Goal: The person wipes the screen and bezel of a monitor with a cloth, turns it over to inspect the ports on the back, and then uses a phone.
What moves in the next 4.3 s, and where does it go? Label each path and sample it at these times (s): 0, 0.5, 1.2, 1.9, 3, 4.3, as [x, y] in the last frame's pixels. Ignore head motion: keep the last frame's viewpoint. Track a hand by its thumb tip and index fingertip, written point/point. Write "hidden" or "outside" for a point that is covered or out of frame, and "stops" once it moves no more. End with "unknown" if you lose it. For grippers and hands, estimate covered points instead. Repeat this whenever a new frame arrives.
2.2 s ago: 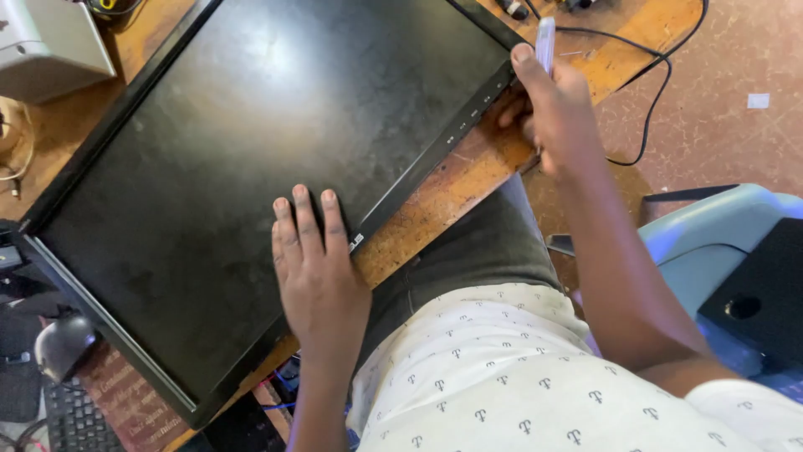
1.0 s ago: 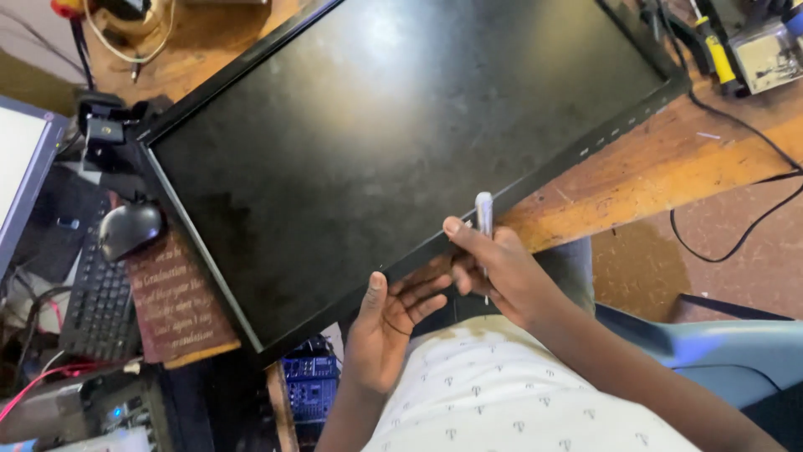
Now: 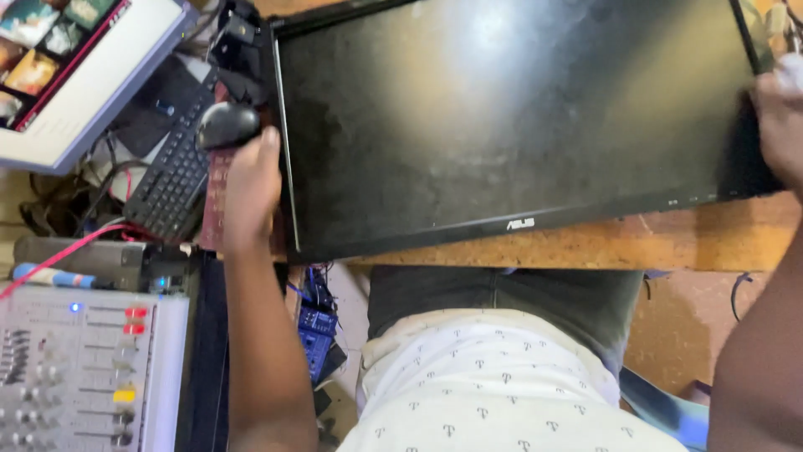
black ASUS monitor: [517, 107] [507, 151] [496, 170] [503, 179] [477, 174] [483, 184]
clear-handled tester screwdriver: [790, 75] [793, 99] [756, 45] [758, 72] [652, 9] [752, 137]
left hand: [268, 132]/[287, 164] [278, 139]/[272, 141] [269, 87]/[281, 108] [447, 42]/[414, 50] [431, 45]/[405, 69] [260, 133]/[256, 117]
right hand: [760, 80]/[767, 106] [753, 80]/[743, 45] [727, 48]/[738, 86] [737, 67]/[743, 106] [633, 22]/[652, 35] [756, 145]/[769, 73]

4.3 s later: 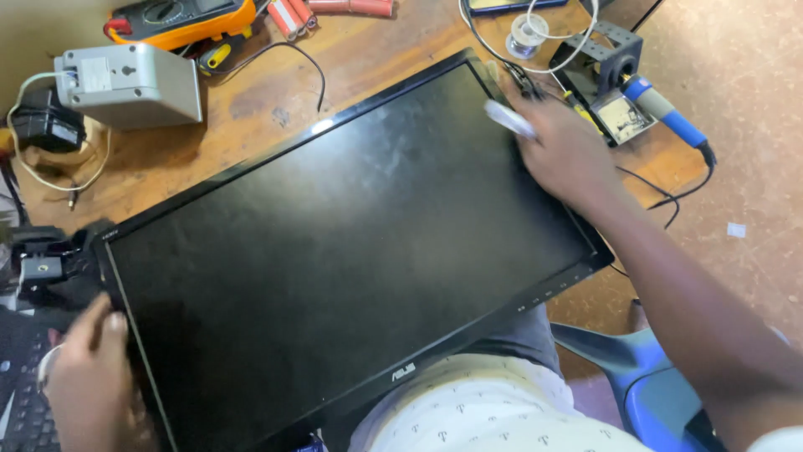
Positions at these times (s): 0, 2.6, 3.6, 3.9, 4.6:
black ASUS monitor: [351, 251] [331, 191] [288, 183] [246, 178] [229, 140]
clear-handled tester screwdriver: [517, 122] hidden hidden hidden outside
left hand: [113, 317]/[103, 300] [103, 281]/[105, 303] [26, 448]/outside [3, 395]/outside outside
right hand: [522, 126]/[500, 76] [554, 161]/[526, 137] [599, 136]/[575, 114] [547, 103]/[553, 47] outside

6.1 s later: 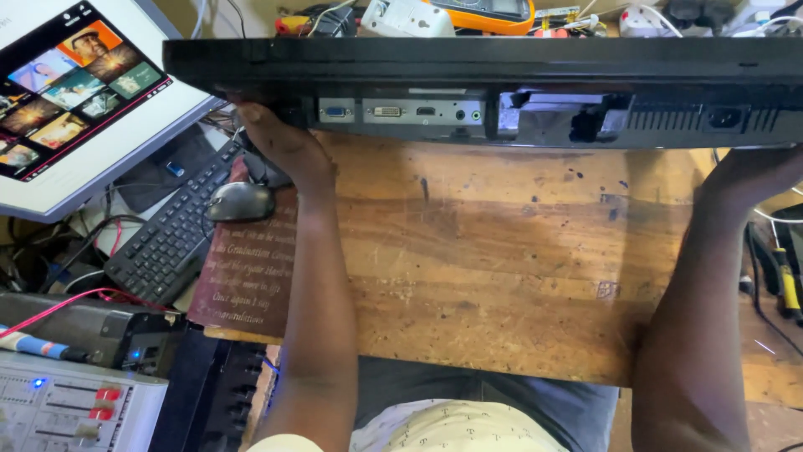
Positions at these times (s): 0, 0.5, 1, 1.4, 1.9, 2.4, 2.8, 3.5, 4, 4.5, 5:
black ASUS monitor: [502, 90] [528, 57] [532, 69] [532, 70] [530, 169] [507, 329] [505, 317] [501, 311] [496, 316] [511, 282] [542, 231]
clear-handled tester screwdriver: hidden hidden outside outside outside [795, 365] [763, 339] [750, 377] [760, 439] [770, 378] [786, 322]
left hand: [245, 116]/[245, 62] [222, 96]/[211, 46] [304, 110]/[298, 65] [308, 103]/[304, 60] [240, 178]/[259, 208] [291, 305]/[292, 307] [310, 300]/[303, 317] [304, 312]/[287, 325] [296, 368]/[259, 360] [294, 321]/[289, 359] [378, 276]/[371, 257]
right hand: outside outside outside outside outside [766, 352]/[743, 389] [747, 329]/[744, 374] [732, 365]/[742, 407] [742, 412]/[754, 381] [760, 360]/[760, 329] [782, 315]/[773, 291]

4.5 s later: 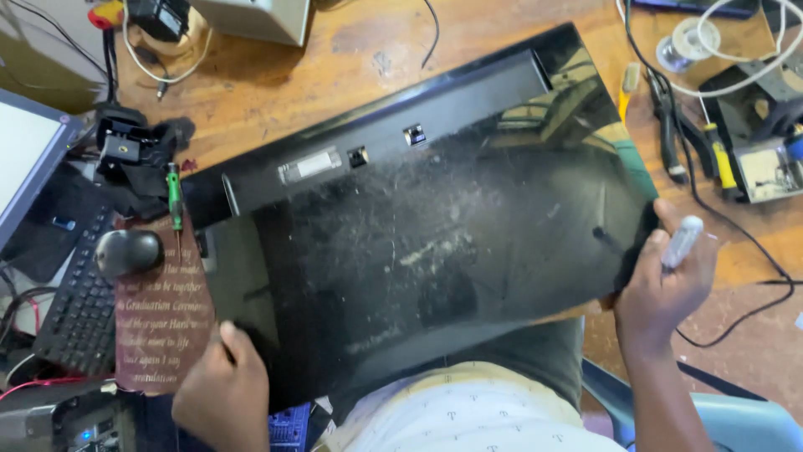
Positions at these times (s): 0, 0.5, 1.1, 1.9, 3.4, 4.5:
black ASUS monitor: [420, 226] [427, 167] [432, 184] [441, 252] [364, 29] [409, 225]
clear-handled tester screwdriver: [679, 249] [688, 189] [690, 179] [784, 335] [780, 28] [660, 143]
left hand: [222, 329]/[233, 364] [277, 265]/[265, 247] [428, 313]/[405, 253] [150, 374]/[140, 356] [175, 202]/[115, 130] [192, 261]/[209, 262]
right hand: [668, 233]/[665, 202] [683, 183]/[674, 159] [682, 170]/[671, 179] [776, 289]/[743, 243] [773, 6]/outside [645, 154]/[649, 171]

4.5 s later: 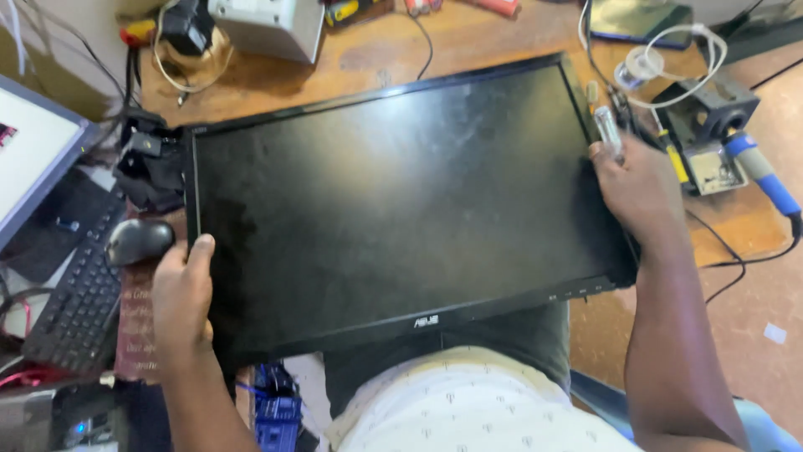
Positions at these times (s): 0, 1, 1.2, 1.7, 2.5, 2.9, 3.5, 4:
black ASUS monitor: [401, 207] [391, 159] [388, 156] [404, 164] [406, 164] [396, 170] [402, 162] [401, 164]
clear-handled tester screwdriver: [611, 138] [624, 147] [635, 161] [529, 246] [545, 257] [587, 277] [650, 235] [649, 234]
left hand: [204, 236]/[216, 242] [346, 270]/[369, 221] [363, 277]/[361, 210] [385, 243]/[411, 207] [374, 252]/[406, 258] [369, 259]/[393, 251] stops
right hand: [600, 147]/[605, 163] [608, 149]/[615, 171] [627, 159]/[624, 130] [523, 241]/[518, 234] [527, 226]/[518, 245] [573, 241]/[567, 252] [614, 231]/[639, 200] [593, 236]/[636, 201]

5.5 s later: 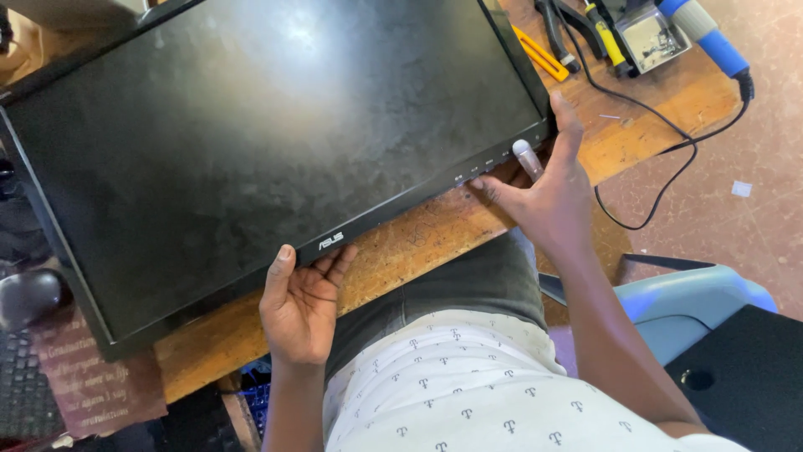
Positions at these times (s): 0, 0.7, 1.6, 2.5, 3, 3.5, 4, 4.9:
black ASUS monitor: [270, 138] [270, 138] [275, 136] [276, 138] [269, 136] [273, 126] [295, 146] [305, 170]
clear-handled tester screwdriver: [531, 163] [500, 182] [502, 187] [503, 187] [577, 123] [558, 89] [579, 126] [557, 85]
left hand: [287, 250]/[304, 239] [290, 251]/[309, 235] [291, 254]/[309, 241] [300, 257]/[310, 238] [294, 253]/[303, 264] [292, 253]/[299, 258] [275, 285]/[278, 282] [343, 293]/[330, 252]
right hand: [476, 180]/[550, 97] [467, 188]/[515, 108] [472, 190]/[510, 128] [478, 188]/[510, 128] [555, 128]/[549, 105] [530, 90]/[534, 80] [555, 136]/[568, 134] [541, 94]/[531, 82]

